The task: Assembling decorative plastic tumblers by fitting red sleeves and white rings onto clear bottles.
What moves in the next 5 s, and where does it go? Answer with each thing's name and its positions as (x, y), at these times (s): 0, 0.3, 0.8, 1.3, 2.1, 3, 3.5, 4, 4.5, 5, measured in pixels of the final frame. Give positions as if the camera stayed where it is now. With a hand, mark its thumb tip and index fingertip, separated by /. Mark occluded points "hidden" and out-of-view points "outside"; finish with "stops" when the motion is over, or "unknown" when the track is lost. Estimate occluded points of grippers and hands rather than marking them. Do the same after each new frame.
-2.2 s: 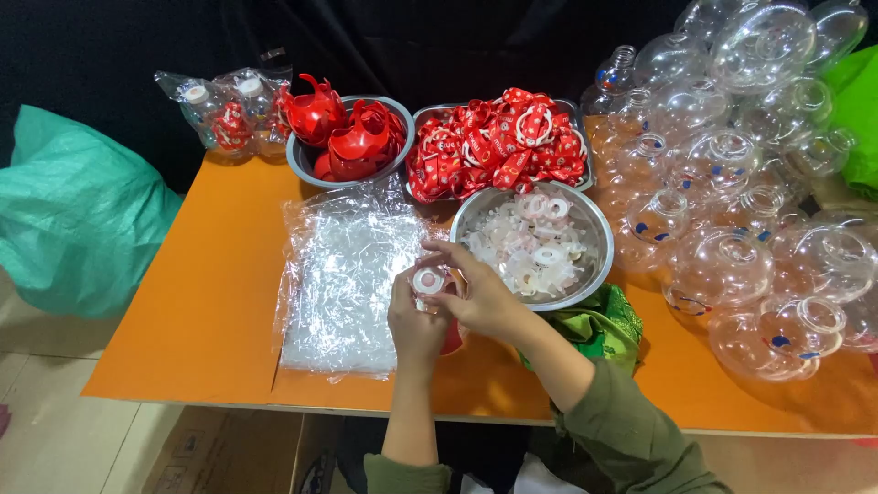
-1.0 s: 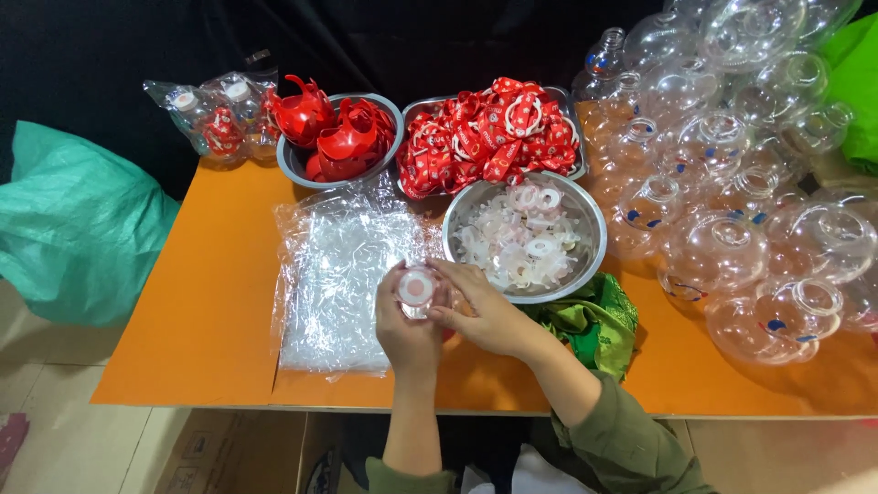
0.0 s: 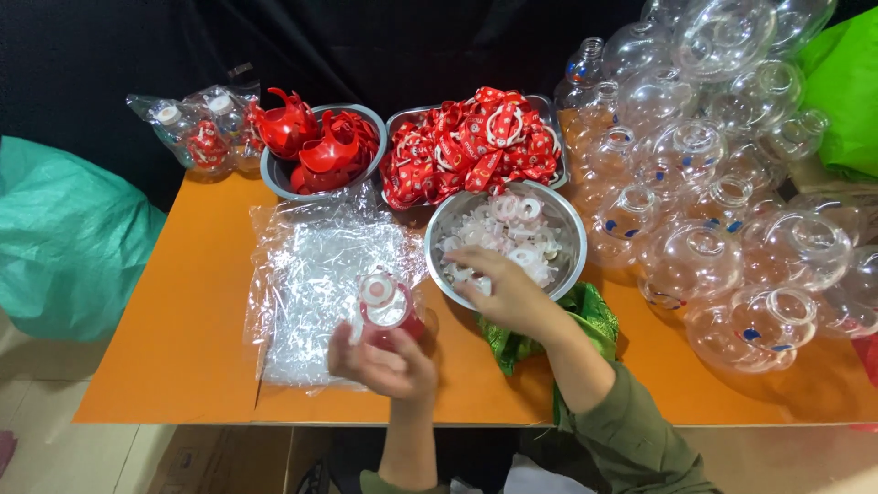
red patterned lanyard with white rings: hidden hidden (489, 186) (507, 188) (498, 213) (491, 225) (511, 222) (525, 222) (533, 238) (531, 237)
left hand: (389, 327)/(355, 322) (484, 233)/(482, 222) (488, 205)/(481, 195) (510, 209)/(516, 190) (484, 208)/(479, 188) (470, 214)/(460, 196) (475, 211)/(509, 221) (485, 214)/(495, 245) (498, 210)/(518, 190) (501, 215)/(493, 214)
right hand: (455, 286)/(441, 257) (504, 224)/(491, 205) (506, 225)/(498, 209) (512, 219)/(528, 171) (497, 234)/(493, 253) (529, 218)/(529, 215) (548, 206)/(551, 192) (574, 212)/(562, 192) (587, 214)/(566, 207) (586, 218)/(571, 203)

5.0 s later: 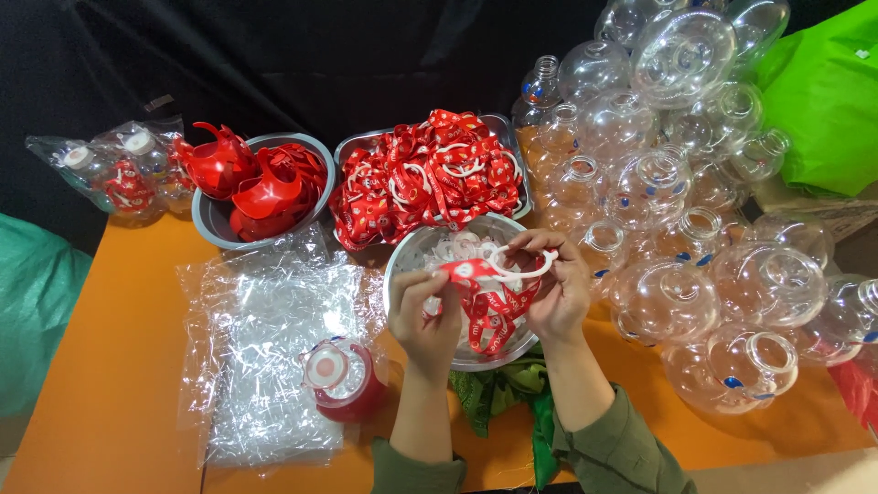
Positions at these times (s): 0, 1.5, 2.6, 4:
red patterned lanyard with white rings: (492, 295) (438, 308) (491, 284) (444, 295)
left hand: (458, 274)/(449, 274) (365, 282)/(366, 279) (454, 287)/(462, 303) (390, 263)/(404, 250)
right hand: (551, 267)/(534, 251) (457, 304)/(448, 286) (544, 238)/(548, 230) (456, 316)/(438, 310)

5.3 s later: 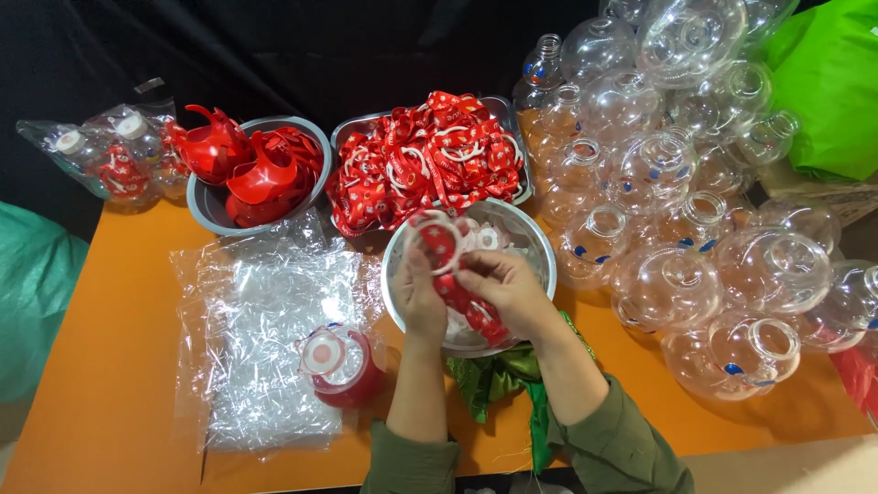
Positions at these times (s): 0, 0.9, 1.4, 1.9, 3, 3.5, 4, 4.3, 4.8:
red patterned lanyard with white rings: (456, 277) (418, 292) (433, 309) (449, 281) (460, 290) (472, 291) (457, 303) (459, 304) (453, 295)
left hand: (418, 257)/(441, 234) (347, 274)/(349, 244) (340, 270)/(344, 252) (406, 245)/(421, 224) (457, 270)/(480, 253) (481, 276)/(506, 268) (444, 244)/(485, 263) (449, 240)/(477, 263) (419, 241)/(468, 237)
right hand: (450, 277)/(446, 265) (461, 312)/(437, 297) (512, 338)/(477, 335) (458, 262)/(464, 243) (472, 250)/(466, 239) (491, 241)/(500, 231) (466, 256)/(461, 255) (470, 252)/(458, 253) (457, 265)/(454, 262)

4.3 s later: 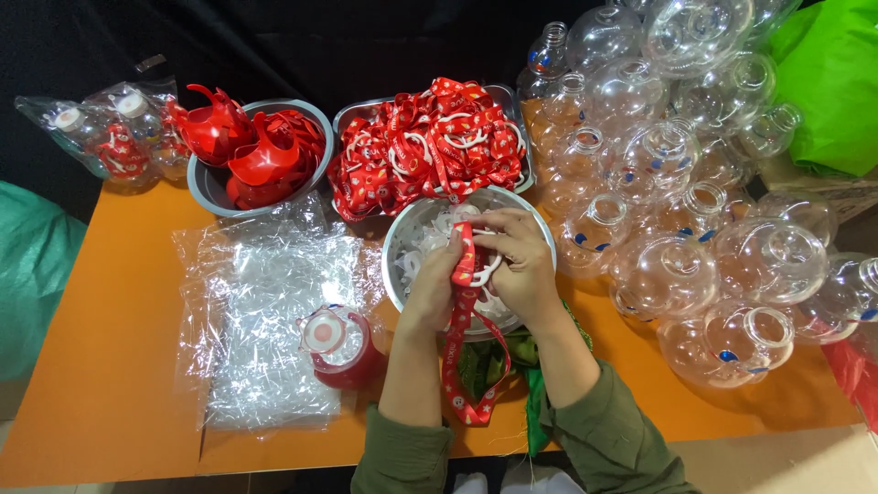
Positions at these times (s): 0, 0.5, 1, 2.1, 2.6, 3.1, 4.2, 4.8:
red patterned lanyard with white rings: (466, 291) (462, 281) (469, 276) (489, 298) (487, 297) (478, 283) (466, 284) (470, 289)
left hand: (458, 227)/(485, 251) (431, 226)/(478, 225) (462, 243)/(469, 203) (499, 256)/(497, 209) (491, 250)/(485, 205) (466, 243)/(477, 204) (443, 244)/(457, 231) (458, 245)/(471, 221)
right hand: (479, 239)/(467, 240) (466, 252)/(462, 249) (492, 228)/(472, 250) (502, 220)/(508, 217) (506, 218)/(507, 220) (482, 240)/(485, 245) (478, 259)/(457, 239) (471, 245)/(470, 235)

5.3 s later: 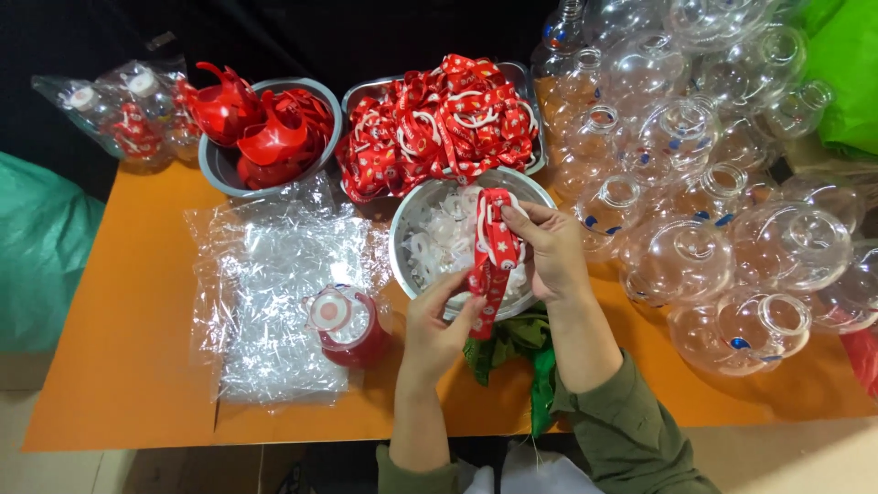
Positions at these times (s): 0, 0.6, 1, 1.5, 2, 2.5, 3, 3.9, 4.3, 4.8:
red patterned lanyard with white rings: (494, 254) (470, 268) (456, 269) (478, 248) (468, 254) (468, 263) (464, 264) (470, 264) (467, 249) (474, 258)
left hand: (484, 301)/(477, 270) (444, 285)/(430, 289) (428, 302)/(424, 317) (458, 288)/(470, 304) (459, 284)/(450, 290) (464, 279)/(462, 267) (464, 278)/(462, 264) (473, 275)/(483, 263) (447, 244)/(466, 254) (448, 243)/(471, 244)
right hand: (503, 210)/(503, 208) (474, 229)/(477, 226) (460, 235)/(461, 228) (484, 210)/(488, 202) (467, 221)/(473, 222) (460, 228)/(467, 228) (456, 233)/(464, 228) (468, 225)/(474, 222) (469, 224)/(461, 232) (467, 244)/(473, 230)

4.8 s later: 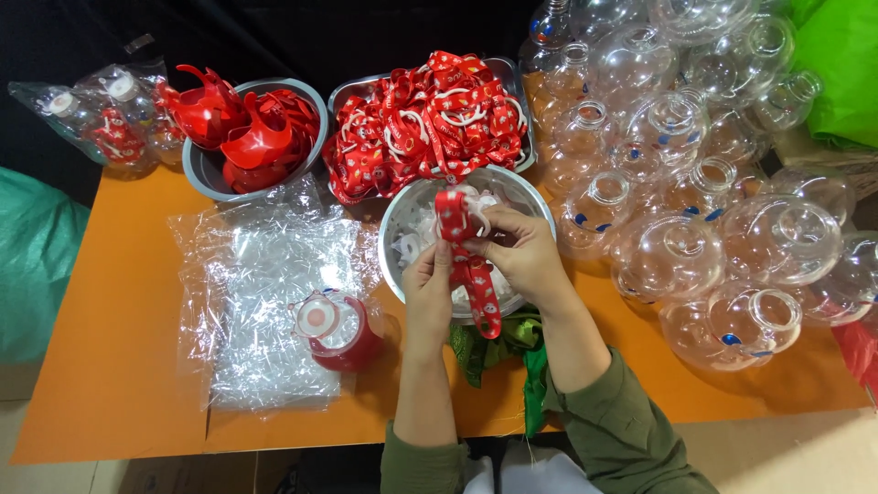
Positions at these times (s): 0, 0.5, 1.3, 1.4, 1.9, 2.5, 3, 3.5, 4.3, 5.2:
red patterned lanyard with white rings: (465, 254) (449, 273) (431, 259) (435, 259) (435, 277) (423, 355) (419, 342) (398, 351) (402, 360) (402, 360)
clear plastic bag: hidden hidden hidden hidden hidden hidden hidden (254, 300) (253, 306) (185, 319)
left hand: (438, 239)/(462, 240) (423, 260)/(422, 235) (410, 250)/(394, 235) (413, 254)/(405, 246) (410, 264)/(408, 259) (401, 348)/(418, 347) (411, 365)/(397, 350) (278, 366)/(276, 360) (227, 352)/(198, 361) (204, 388)/(203, 391)
right hand: (458, 240)/(463, 225) (445, 261)/(442, 259) (440, 261)/(434, 236) (442, 254)/(438, 229) (437, 290)/(442, 244) (424, 369)/(424, 326) (425, 345)/(431, 320) (374, 373)/(367, 362) (280, 395)/(268, 372) (319, 365)/(373, 287)

